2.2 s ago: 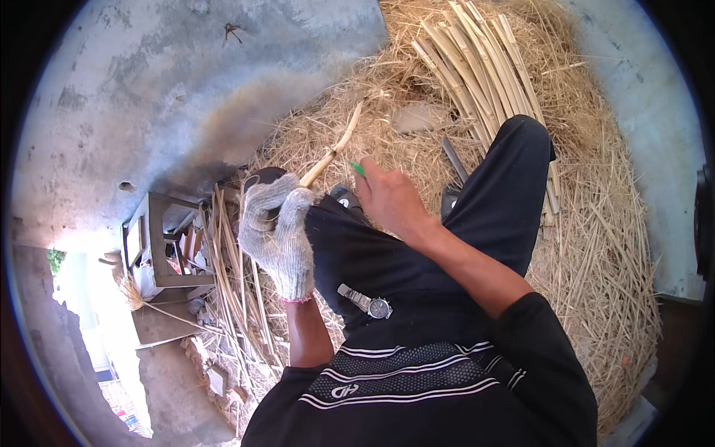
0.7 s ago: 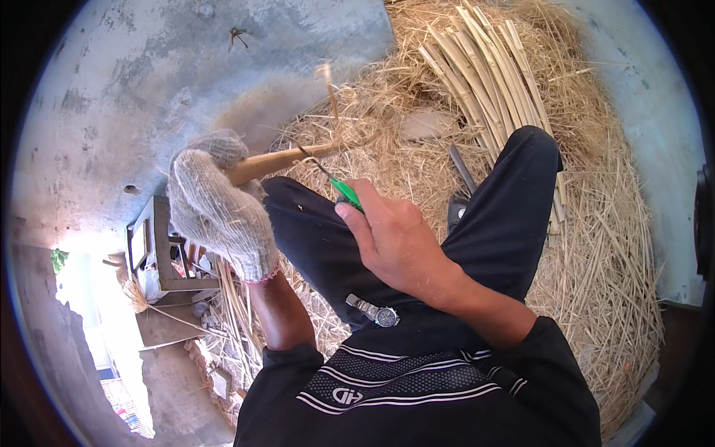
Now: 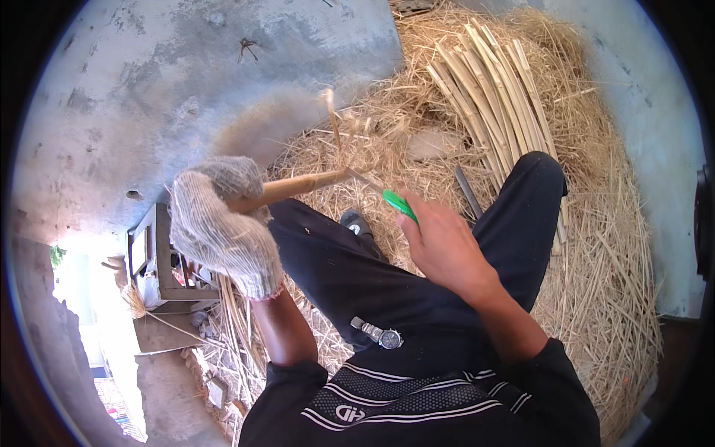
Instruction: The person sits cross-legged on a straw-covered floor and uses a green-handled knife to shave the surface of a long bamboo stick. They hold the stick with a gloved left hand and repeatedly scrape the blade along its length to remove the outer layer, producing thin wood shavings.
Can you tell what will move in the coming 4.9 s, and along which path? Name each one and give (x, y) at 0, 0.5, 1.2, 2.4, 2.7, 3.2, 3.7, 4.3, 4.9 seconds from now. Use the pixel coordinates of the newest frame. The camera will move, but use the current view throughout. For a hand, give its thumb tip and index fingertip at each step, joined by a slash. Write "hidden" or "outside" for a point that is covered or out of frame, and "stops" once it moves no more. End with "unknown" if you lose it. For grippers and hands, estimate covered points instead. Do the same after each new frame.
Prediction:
long bamboo strip: (304, 183) (323, 193) (305, 177) (314, 193) (321, 192) (337, 181) (297, 163) (318, 155) (314, 142)
green-handled utility knife: (393, 200) (403, 227) (374, 243) (337, 215) (379, 199) (370, 187) (389, 181) (362, 169) (362, 177)
left hand: (202, 173)/(228, 172) (309, 223)/(243, 171) (210, 150)/(230, 156) (248, 195)/(213, 178) (259, 206)/(222, 187) (228, 158)/(244, 172) (131, 115)/(182, 144) (171, 87)/(212, 115) (207, 72)/(229, 72)
right hand: (401, 219)/(403, 198) (418, 264)/(404, 217) (385, 270)/(378, 261) (355, 234)/(372, 228) (372, 227)/(384, 224) (372, 203)/(378, 199) (371, 183)/(375, 188) (363, 180)/(368, 172) (358, 180)/(369, 181)

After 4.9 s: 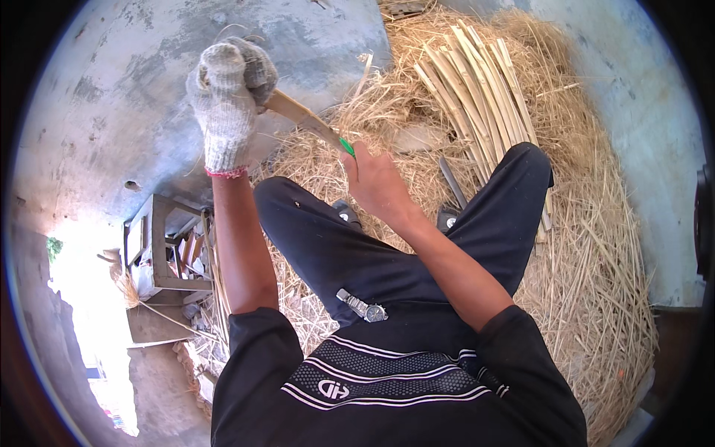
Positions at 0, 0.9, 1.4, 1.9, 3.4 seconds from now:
long bamboo strip: (307, 118) (291, 90) (279, 93) (275, 94) (297, 83)
green-handled utility knife: (346, 146) (384, 176) stops
machete: (454, 184) (471, 198) (462, 199) (443, 108) (357, 135)
left hand: (224, 56)/(240, 59) (194, 38)/(208, 65) (169, 48)/(200, 71) (172, 49)/(198, 62) (209, 12)/(229, 32)
right hand: (347, 158)/(357, 161) (479, 222)/(484, 219) (474, 224)/(480, 220) (448, 121)/(450, 125) (388, 185)/(395, 188)

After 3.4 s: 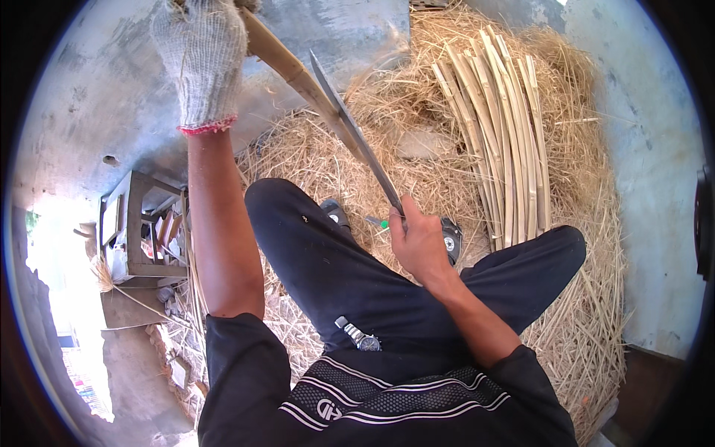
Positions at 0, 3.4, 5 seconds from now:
long bamboo strip: (302, 80) (268, 108) (264, 126)
machete: (366, 151) (343, 162) (379, 185)
left hand: outside (166, 19)/(172, 39) (141, 51)/(130, 81)
right hand: (393, 212)/(400, 215) (360, 207)/(364, 212) (392, 213)/(395, 213)

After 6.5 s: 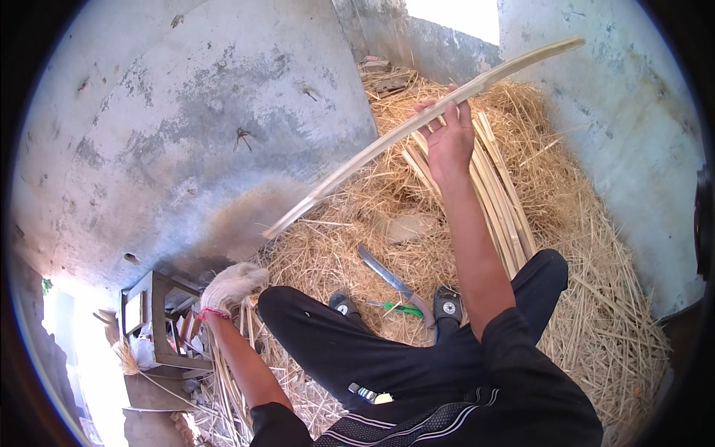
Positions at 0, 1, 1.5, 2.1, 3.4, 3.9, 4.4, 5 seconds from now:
long bamboo strip: (408, 127) (226, 224) (275, 240) (268, 242) (329, 308) (338, 299) (320, 295) (317, 294)
green-handled utility knife: (395, 307) (395, 307) (395, 307) (395, 307) (350, 332) (341, 327) (323, 315) (332, 314)
machete: (400, 286) (389, 273) (401, 283) (425, 276) (430, 286) stops
left hand: (261, 269)/(257, 263) (120, 239)/(111, 228) (194, 238)/(184, 228) (221, 252)/(198, 225) (322, 358)/(298, 342) (326, 356)/(303, 341) (307, 341)/(283, 326) (296, 338)/(279, 322)
right hand: (448, 104)/(442, 91) (395, 281)/(397, 281) (420, 302)/(425, 292) (432, 288)/(434, 275) (363, 365)/(361, 346) (350, 348)/(356, 336) (337, 338)/(344, 327) (342, 331)/(355, 326)

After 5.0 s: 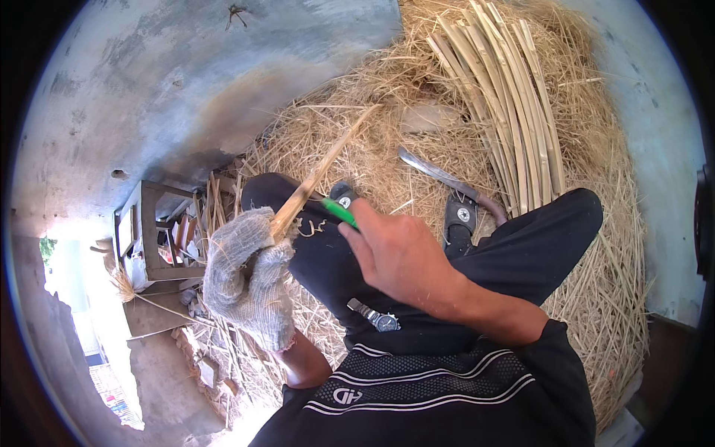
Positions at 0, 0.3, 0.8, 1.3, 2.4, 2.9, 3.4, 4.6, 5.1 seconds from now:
long bamboo strip: (315, 177) (319, 178) (314, 166) (310, 158) (322, 189) (337, 180) (333, 187) (273, 219) (259, 213)
green-handled utility knife: (334, 208) (338, 204) (358, 162) (380, 165) (405, 160) (323, 237) (403, 160) (377, 208) (377, 212)
left hand: (283, 242)/(258, 219) (291, 242)/(262, 223) (272, 230)/(241, 211) (255, 232)/(232, 208) (262, 237)/(240, 226) (303, 232)/(276, 218) (284, 248)/(248, 233) (126, 411)/(109, 374) (160, 292)/(148, 270)
right hand: (347, 232)/(363, 226) (346, 221)/(361, 218) (356, 187)/(369, 184) (385, 175)/(393, 173) (400, 173)/(403, 169) (336, 252)/(349, 245) (402, 174)/(409, 171) (371, 226)/(377, 219) (371, 227)/(377, 222)

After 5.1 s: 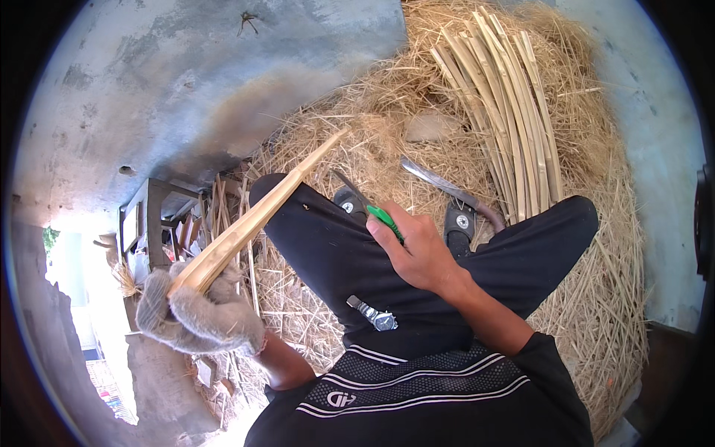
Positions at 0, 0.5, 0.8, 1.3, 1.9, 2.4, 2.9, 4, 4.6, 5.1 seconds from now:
long bamboo strip: (268, 206) (291, 205) (293, 214) (282, 210) (267, 209) (267, 223) (269, 217) (276, 215) (273, 211) (270, 207)
green-handled utility knife: (377, 212) (296, 258) (290, 257) (304, 212) (298, 198) (346, 190) (315, 198) (302, 263) (317, 206) (286, 233)
left hand: (171, 272)/(160, 253) (250, 275)/(219, 254) (258, 269)/(216, 259) (250, 264)/(217, 253) (212, 260)/(200, 247) (222, 276)/(207, 261) (223, 264)/(208, 253) (264, 291)/(231, 270) (254, 279)/(225, 259) (232, 270)/(211, 250)
right hand: (371, 225)/(377, 222) (305, 271)/(315, 262) (302, 261)/(316, 255) (313, 223)/(327, 220) (308, 211)/(315, 205) (352, 205)/(357, 197) (316, 212)/(325, 210) (306, 278)/(315, 270) (313, 225)/(327, 224) (295, 226)/(311, 225)

